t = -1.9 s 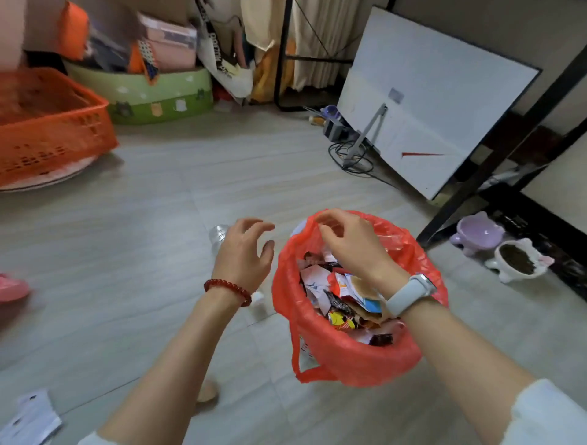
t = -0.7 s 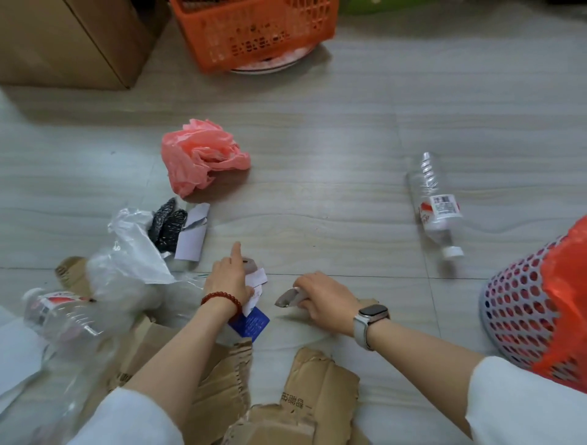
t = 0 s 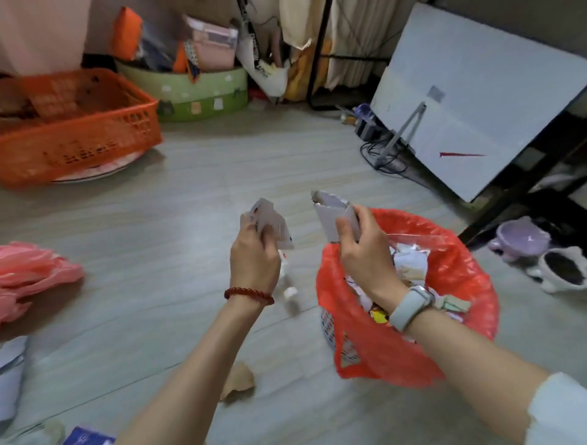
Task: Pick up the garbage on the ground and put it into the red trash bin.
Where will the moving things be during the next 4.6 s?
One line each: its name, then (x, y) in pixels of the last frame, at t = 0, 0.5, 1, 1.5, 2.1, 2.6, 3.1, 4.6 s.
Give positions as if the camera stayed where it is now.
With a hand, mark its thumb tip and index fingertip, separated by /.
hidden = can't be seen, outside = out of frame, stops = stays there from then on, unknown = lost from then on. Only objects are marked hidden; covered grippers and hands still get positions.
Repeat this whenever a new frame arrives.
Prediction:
white printed paper scrap: (271, 223) (374, 269) (374, 269) hidden hidden hidden hidden hidden
folded white paper scrap: (335, 215) (397, 267) (397, 267) hidden hidden hidden hidden hidden
blue card: (89, 438) (89, 438) (89, 438) outside (126, 376) (377, 224) (368, 275) (368, 275)
black wrapper with white paper: (11, 376) (11, 376) (11, 376) (11, 376) (11, 376) (11, 376) (11, 376) (159, 337)
crumpled translucent white plastic bag: outside outside outside outside outside outside outside (6, 330)
left hand: (259, 225)/(257, 216) (363, 257)/(344, 221) (126, 406)/(122, 374) outside/(92, 410) (103, 373)/(97, 361) (354, 272)/(344, 241) (185, 289)/(190, 276) outside
right hand: (331, 217)/(333, 216) (408, 221)/(396, 212) (195, 354)/(185, 338) (151, 419)/(142, 393) (150, 367)/(152, 367) (402, 220)/(393, 210) (234, 246)/(222, 236) (129, 352)/(132, 332)

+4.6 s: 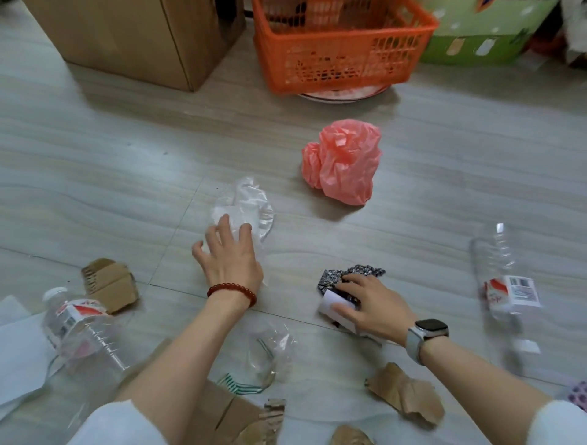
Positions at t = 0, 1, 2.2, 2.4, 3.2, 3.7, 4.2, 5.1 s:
black wrapper with white paper: (343, 292) (377, 313) outside outside outside stops
clear wrapper with green stripes: (260, 358) (260, 358) (260, 358) (260, 358) (260, 358) (260, 358) (252, 372) (553, 285)
left hand: (240, 259)/(244, 230) (358, 325)/(353, 309) outside outside outside (370, 250)/(372, 233) (227, 322)/(231, 298) (423, 350)/(417, 314)
right hand: (332, 299)/(332, 277) (400, 304)/(381, 288) outside outside outside (465, 307)/(434, 285) (277, 389)/(268, 383) (545, 307)/(541, 300)

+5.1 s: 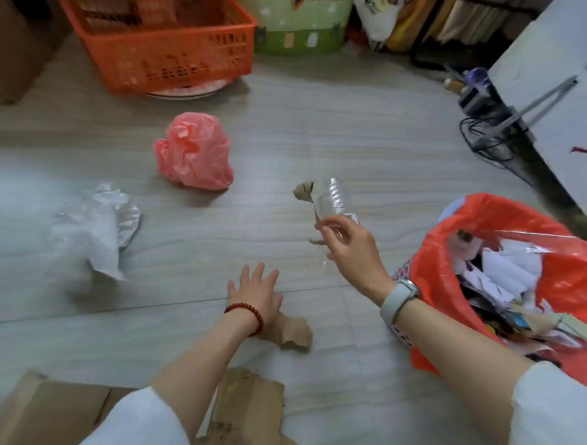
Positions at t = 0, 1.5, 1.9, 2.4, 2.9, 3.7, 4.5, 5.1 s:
clear plastic bottle with red label: outside outside outside outside (10, 290) (48, 289) stops
left hand: (283, 288)/(279, 263) (4, 281)/(17, 269) outside outside outside outside outside outside
right hand: (327, 224)/(320, 220) (100, 274)/(92, 270) outside outside outside outside outside outside

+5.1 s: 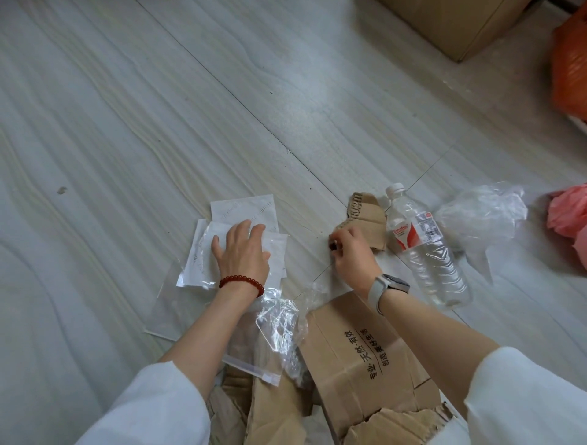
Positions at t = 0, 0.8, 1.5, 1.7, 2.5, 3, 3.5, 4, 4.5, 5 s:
tiny dark scrap: (333, 246) (341, 249) (343, 243) (347, 244) (382, 257) (380, 298) (433, 377) outside hidden hidden
crumpled clear plastic film: (293, 330) (298, 335) (300, 315) (298, 294) (298, 302) (317, 306) stops
clear zip bag: (216, 326) (216, 326) (205, 310) (205, 301) stops
left hand: (264, 248)/(259, 220) (312, 321)/(314, 291) (294, 277)/(297, 278) (289, 264)/(294, 267) (289, 253)/(297, 267) (351, 361)/(331, 327) outside outside outside outside
right hand: (337, 247)/(331, 237) (339, 256)/(339, 242) (338, 243)/(340, 248) (344, 245)/(345, 249) (386, 263)/(378, 253) (385, 302)/(375, 296) (438, 382)/(434, 382) outside unknown

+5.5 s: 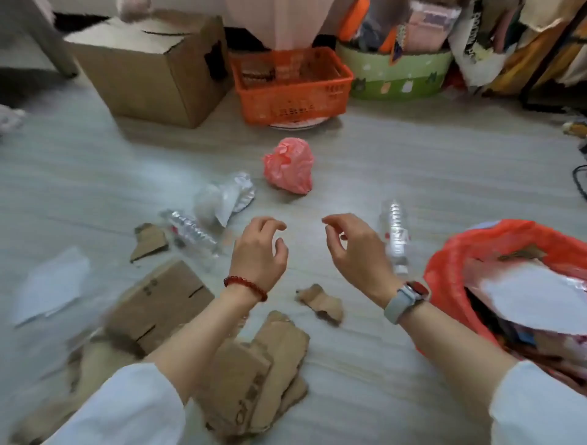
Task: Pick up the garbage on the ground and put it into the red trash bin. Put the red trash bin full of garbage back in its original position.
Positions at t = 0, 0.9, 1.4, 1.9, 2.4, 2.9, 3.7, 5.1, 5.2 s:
trash bin with red liner: (518, 298) (518, 298) (518, 298) (518, 298) (530, 323) outside hidden hidden hidden
white paper slip with red print: hidden outside (171, 322) outside outside stops
left hand: (284, 238)/(288, 231) outside (205, 322)/(203, 316) (475, 274)/(468, 241) (446, 275)/(448, 258) (573, 319)/(586, 307) unknown
right hand: (332, 227)/(325, 221) outside/(131, 444) (202, 309)/(202, 309) outside outside outside unknown

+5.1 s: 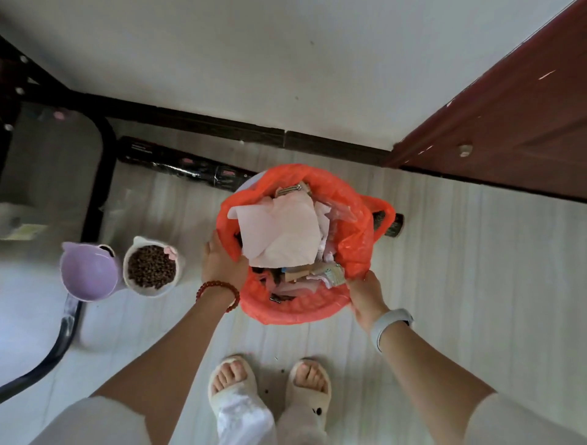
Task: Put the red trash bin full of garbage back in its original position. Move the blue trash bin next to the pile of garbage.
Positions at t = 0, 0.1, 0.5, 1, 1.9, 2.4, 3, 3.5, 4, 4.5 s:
trash bin with red liner: (295, 244) (295, 234) (295, 205) (293, 204) (293, 204) hidden hidden hidden hidden hidden
left hand: (236, 255)/(226, 236) (240, 252)/(223, 226) (251, 237)/(221, 193) (207, 195)/(210, 193) unknown
right hand: (344, 274)/(342, 273) (346, 269)/(342, 265) (348, 243)/(353, 227) (321, 215)/(311, 209) unknown

